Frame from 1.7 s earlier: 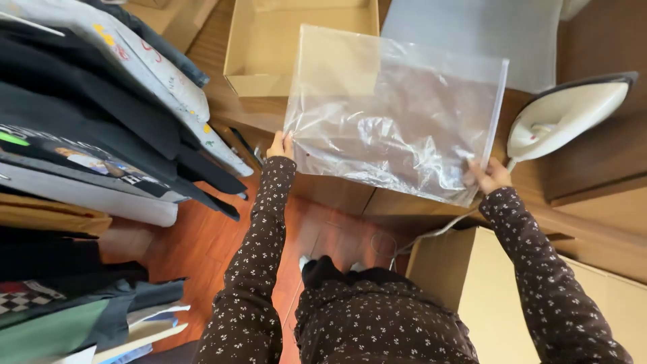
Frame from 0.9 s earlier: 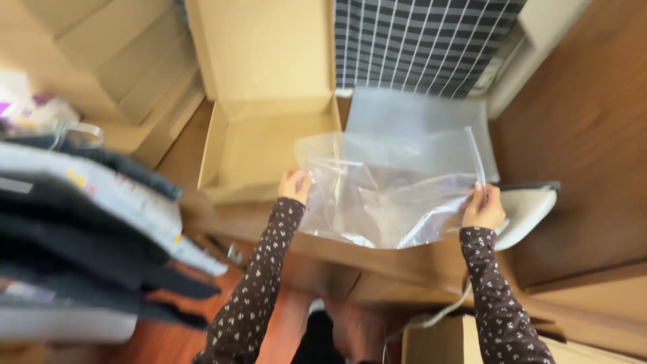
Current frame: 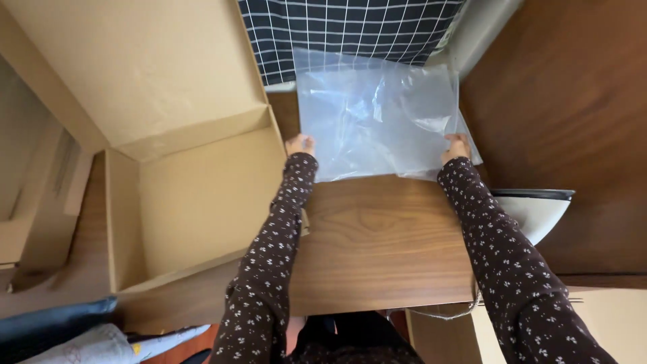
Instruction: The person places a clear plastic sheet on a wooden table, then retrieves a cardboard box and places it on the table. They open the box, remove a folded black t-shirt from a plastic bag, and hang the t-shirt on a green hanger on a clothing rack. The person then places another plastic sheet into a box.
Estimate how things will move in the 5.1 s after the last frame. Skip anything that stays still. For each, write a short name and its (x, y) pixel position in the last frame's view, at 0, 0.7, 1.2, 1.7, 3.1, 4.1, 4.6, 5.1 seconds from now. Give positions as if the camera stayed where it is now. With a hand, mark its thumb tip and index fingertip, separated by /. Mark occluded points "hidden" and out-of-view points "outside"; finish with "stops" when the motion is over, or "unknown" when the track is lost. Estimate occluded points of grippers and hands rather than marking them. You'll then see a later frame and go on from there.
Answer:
left hand: (311, 139)/(309, 139) (309, 154)/(304, 154) (314, 155)/(299, 149) (370, 152)/(363, 142) (326, 128)/(316, 117) (405, 116)/(398, 101) (320, 89)/(307, 80) (323, 85)/(309, 76)
right hand: (449, 154)/(446, 140) (451, 149)/(454, 140) (449, 146)/(455, 135) (375, 153)/(379, 142) (430, 154)/(437, 140) (423, 110)/(431, 101) (407, 106)/(416, 96) (412, 90)/(422, 75)

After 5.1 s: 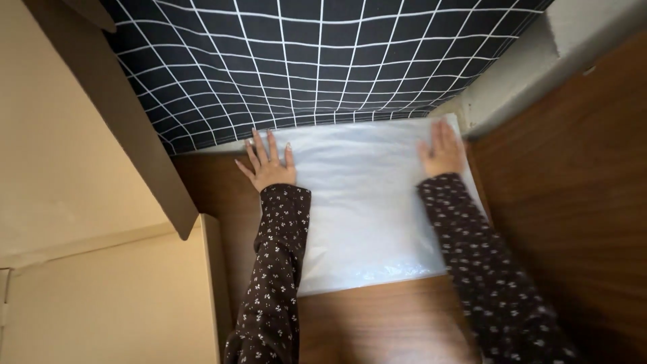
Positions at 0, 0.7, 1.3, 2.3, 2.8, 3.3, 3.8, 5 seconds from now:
cardboard box with scuffed lid: (106, 283) (106, 283) (106, 283) (106, 283) (106, 283) (121, 290) (140, 280) outside
left hand: (288, 146)/(269, 131) (304, 226)/(285, 203) (356, 257)/(345, 233) (296, 339)/(273, 312) outside outside outside outside
right hand: (413, 143)/(427, 122) (403, 207)/(426, 186) (406, 247)/(424, 224) (395, 303)/(407, 289) (203, 323)/(193, 285) (222, 310)/(204, 286) (227, 296)/(212, 275) outside

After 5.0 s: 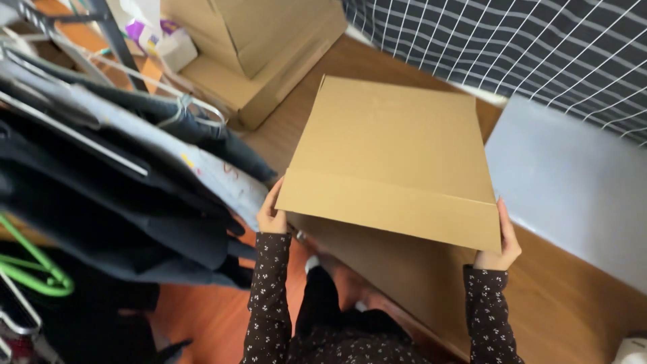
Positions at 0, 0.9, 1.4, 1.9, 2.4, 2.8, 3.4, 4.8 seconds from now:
cardboard box with scuffed lid: (392, 162) (388, 171) (385, 168) (386, 165) (389, 160) (390, 151) (373, 159) outside
left hand: (286, 195)/(280, 179) (288, 234)/(297, 208) (299, 193)/(291, 183) (299, 192)/(291, 183) (299, 192)/(292, 184) (294, 188)/(291, 189) (286, 173)/(282, 179) (589, 314)/(548, 256)
right hand: (486, 217)/(500, 201) (463, 259)/(472, 237) (453, 224)/(466, 205) (447, 223)/(465, 202) (430, 226)/(465, 197) (419, 221)/(462, 199) (446, 208)/(446, 208) outside

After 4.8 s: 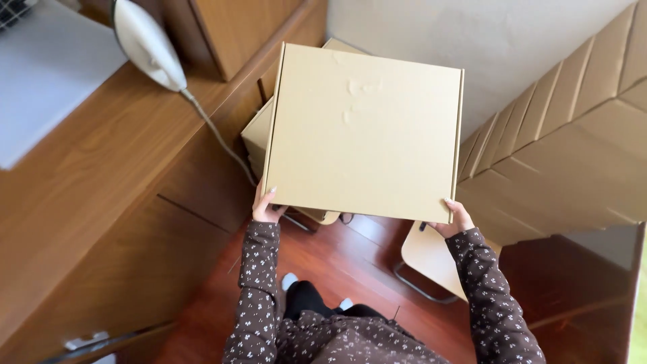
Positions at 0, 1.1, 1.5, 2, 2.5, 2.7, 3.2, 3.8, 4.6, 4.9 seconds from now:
cardboard box with scuffed lid: (364, 133) (310, 68) (310, 68) (296, 66) (315, 72) (303, 73) outside stops
plain cardboard box: (259, 133) (259, 133) (259, 133) (259, 133) (259, 133) (259, 133) (259, 133) (276, 72) (300, 76) (295, 121)
left hand: (277, 184)/(267, 168) (172, 122)/(182, 119) (167, 112)/(178, 109) (153, 115)/(164, 112) (152, 115)/(163, 111) (152, 115)/(162, 112) (153, 107)/(165, 105) (144, 110)/(156, 108) (160, 127)/(169, 124) (194, 189)/(206, 180)
right hand: (448, 200)/(437, 194) (319, 114)/(342, 123) (314, 97)/(335, 116) (298, 83)/(320, 111) (320, 112)/(327, 126) (302, 121)/(309, 131) (309, 132)/(314, 140) (270, 103)/(280, 125) (295, 126)/(312, 130) (365, 165)/(367, 158)

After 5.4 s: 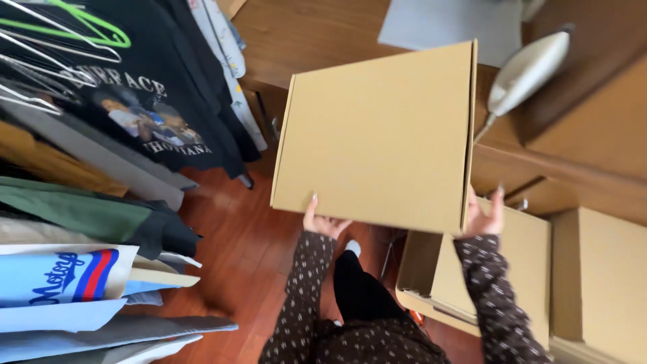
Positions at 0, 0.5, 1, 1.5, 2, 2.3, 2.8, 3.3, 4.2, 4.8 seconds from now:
plain cardboard box: (379, 142) (364, 145) (348, 109) (332, 64) (326, 60) (326, 68) (326, 50) (330, 47) (332, 59) (332, 59)
left hand: (314, 194)/(327, 197) (313, 176)/(318, 188) (310, 140)/(305, 161) (300, 94)/(293, 116) (291, 73)/(286, 108) (286, 106)/(283, 122) (274, 55)/(273, 64) outside (284, 66)/(287, 69) (293, 101)/(280, 93)
right hand: (500, 190)/(458, 175) (426, 204)/(409, 198) (417, 167)/(390, 158) (401, 118)/(378, 127) (387, 117)/(369, 133) (371, 129)/(366, 139) (378, 87)/(379, 95) outside/(401, 8) (377, 64)/(376, 61) (355, 116)/(367, 108)

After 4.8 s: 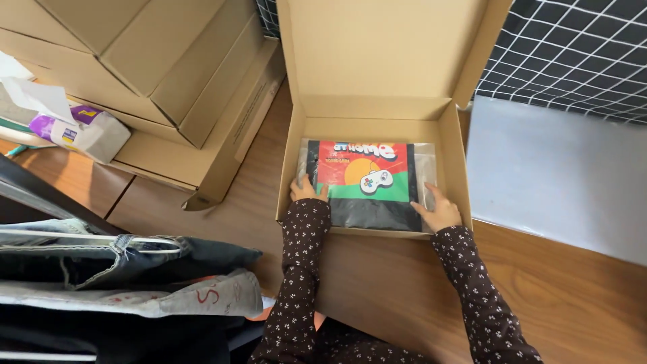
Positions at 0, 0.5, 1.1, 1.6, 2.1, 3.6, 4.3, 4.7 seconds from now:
black t-shirt in clear zip bag: (366, 186) (367, 186) (372, 168) (381, 199) (407, 214) (405, 220) (409, 229) (399, 222)
left hand: (325, 187)/(307, 176) (332, 191)/(312, 191) (336, 193)/(326, 182) (325, 201)/(312, 169) (316, 204)/(311, 187) (317, 224)/(317, 210) (314, 228)/(315, 214) (298, 220)/(305, 214)
right hand: (413, 204)/(427, 186) (406, 219)/(427, 203) (430, 194)/(434, 192) (448, 197)/(460, 164) (505, 191)/(491, 178) (334, 233)/(328, 222) (333, 240)/(325, 231) (355, 220)/(359, 205)

